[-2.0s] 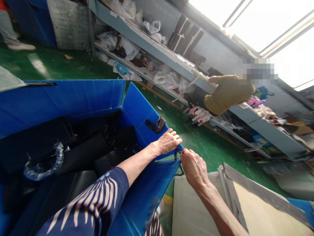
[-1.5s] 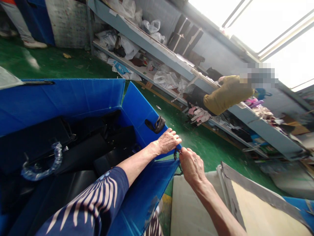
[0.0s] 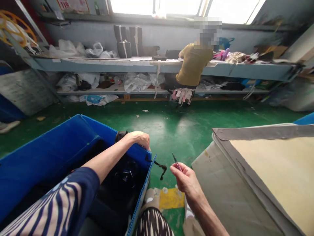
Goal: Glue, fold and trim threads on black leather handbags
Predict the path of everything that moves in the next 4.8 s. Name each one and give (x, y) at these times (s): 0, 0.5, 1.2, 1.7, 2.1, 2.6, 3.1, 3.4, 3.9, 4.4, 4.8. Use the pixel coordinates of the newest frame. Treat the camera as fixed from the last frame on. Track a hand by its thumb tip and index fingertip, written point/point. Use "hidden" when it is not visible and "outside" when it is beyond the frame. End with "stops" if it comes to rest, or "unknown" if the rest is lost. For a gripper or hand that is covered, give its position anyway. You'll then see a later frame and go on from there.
pink-handled thread snips: (177, 163) (179, 161) (181, 160) (183, 161) (167, 144) (163, 142) (167, 146) (170, 145) (166, 157) (161, 152) (161, 153)
black tie cord: (160, 167) (167, 163) (167, 164) (168, 165) (164, 162) (164, 162) (158, 160) (158, 157) (161, 147) stops
blue corrugated plastic box: (86, 180) (122, 173) (139, 164) (134, 169) (133, 164) (129, 164) (123, 165) (122, 166) (123, 165) (124, 162) (124, 161)
left hand: (148, 150)/(144, 151) (151, 150)/(150, 152) (153, 149)/(153, 153) (156, 145)/(155, 147) (159, 145)/(158, 146) (161, 145)/(158, 148) (156, 146)/(152, 152) (157, 152)/(153, 155) (161, 147)/(157, 150) (162, 146)/(159, 148) (166, 148)/(161, 150)
right hand: (171, 166)/(174, 171) (176, 161)/(176, 169) (179, 159)/(176, 167) (181, 161)/(179, 170) (164, 148)/(161, 148) (160, 149)/(161, 149) (161, 145)/(160, 149) (164, 144)/(162, 149) (162, 163)/(161, 163) (160, 151)/(160, 158) (158, 152)/(157, 157)

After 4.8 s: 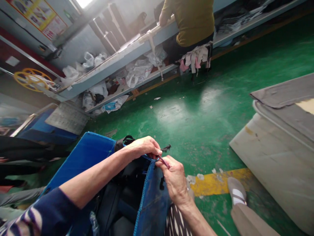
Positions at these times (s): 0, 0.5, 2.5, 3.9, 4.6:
pink-handled thread snips: (163, 161) (169, 164) (170, 175) (174, 163) (173, 163)
black tie cord: (164, 150) (164, 162) (167, 159) (173, 173) (172, 176)
blue corrugated plastic box: (104, 193) (106, 194) (104, 215) (105, 208) (104, 208)
left hand: (165, 155)/(160, 158) (163, 160)/(161, 162) (159, 173)/(155, 170) (162, 165)/(156, 168) (162, 164)/(157, 167)
right hand: (159, 161)/(158, 168) (167, 162)/(165, 168) (157, 179)/(161, 178) (163, 171)/(166, 168) (164, 167)/(166, 170)

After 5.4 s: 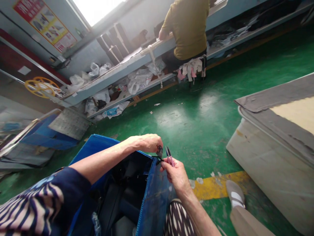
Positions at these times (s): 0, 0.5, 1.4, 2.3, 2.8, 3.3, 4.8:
pink-handled thread snips: (169, 156) (169, 158) (170, 160) (173, 153) (172, 163) (173, 161) (174, 150)
left hand: (158, 153)/(158, 155) (156, 153)/(152, 155) (160, 152)/(156, 154) (163, 151)/(162, 153) (161, 150)/(160, 153) (166, 155)/(162, 156) (164, 155)/(160, 157)
right hand: (162, 162)/(163, 165) (164, 164)/(165, 170) (163, 164)/(166, 170) (167, 155)/(168, 161) (167, 165)/(167, 171) (167, 158)/(164, 160) (166, 154)/(168, 160)

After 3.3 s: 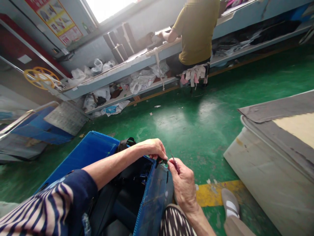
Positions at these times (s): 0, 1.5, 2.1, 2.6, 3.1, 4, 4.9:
pink-handled thread snips: (176, 165) (176, 154) (168, 160) (168, 161) (172, 158) (174, 158) (187, 155)
black tie cord: (164, 161) (164, 159) (162, 156) (161, 154) (159, 150) (164, 156) (171, 160)
left hand: (168, 159)/(164, 159) (166, 158)/(162, 160) (152, 159)/(161, 158) (153, 158)/(159, 158) (156, 154)/(155, 157) (161, 147)/(158, 150) (168, 148)/(164, 150)
right hand: (169, 162)/(166, 164) (169, 157)/(169, 164) (158, 164)/(161, 167) (158, 166)/(162, 170) (162, 160)/(166, 161) (166, 158)/(171, 165) (177, 155)/(179, 160)

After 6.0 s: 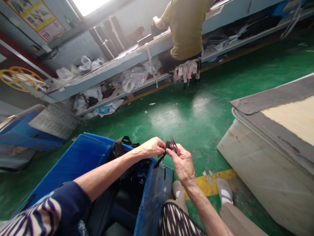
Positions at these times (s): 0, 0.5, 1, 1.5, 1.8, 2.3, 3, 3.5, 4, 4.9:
pink-handled thread snips: (175, 146) (177, 143) (175, 148) (173, 152) (172, 150) (176, 155) (180, 154) (176, 145) (172, 146) (173, 149)
left hand: (163, 152)/(161, 156) (172, 154)/(163, 156) (170, 152)/(166, 154) (163, 154)/(169, 156) (165, 152)/(165, 156) (156, 146)/(154, 150) (170, 149)/(162, 150) (168, 156)/(164, 156) (166, 152)/(164, 154) (161, 153)/(162, 153)
right hand: (167, 149)/(167, 150) (171, 147)/(170, 151) (169, 152)/(169, 158) (166, 155)/(168, 156) (165, 155)/(167, 156) (169, 161)/(170, 166) (172, 159)/(175, 164) (169, 149)/(170, 155) (165, 150)/(165, 155) (166, 154)/(168, 155)

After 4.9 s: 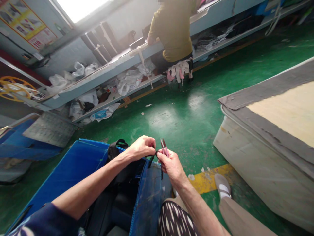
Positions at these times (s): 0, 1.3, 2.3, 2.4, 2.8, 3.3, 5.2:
pink-handled thread snips: (164, 148) (164, 152) (162, 150) (162, 149) (161, 149) (160, 148) (149, 174)
black tie cord: (153, 157) (150, 159) (151, 162) (151, 162) (151, 157) (151, 156) (142, 170)
left hand: (153, 153)/(153, 153) (150, 155)/(150, 149) (152, 153)/(153, 158) (151, 152)/(154, 156) (151, 150)/(153, 155) (151, 150)/(152, 153) (149, 230)/(149, 188)
right hand: (157, 153)/(160, 155) (157, 156)/(156, 159) (155, 153)/(155, 157) (155, 153)/(155, 157) (154, 152)/(151, 152) (155, 154)/(154, 155) (140, 181)/(150, 175)

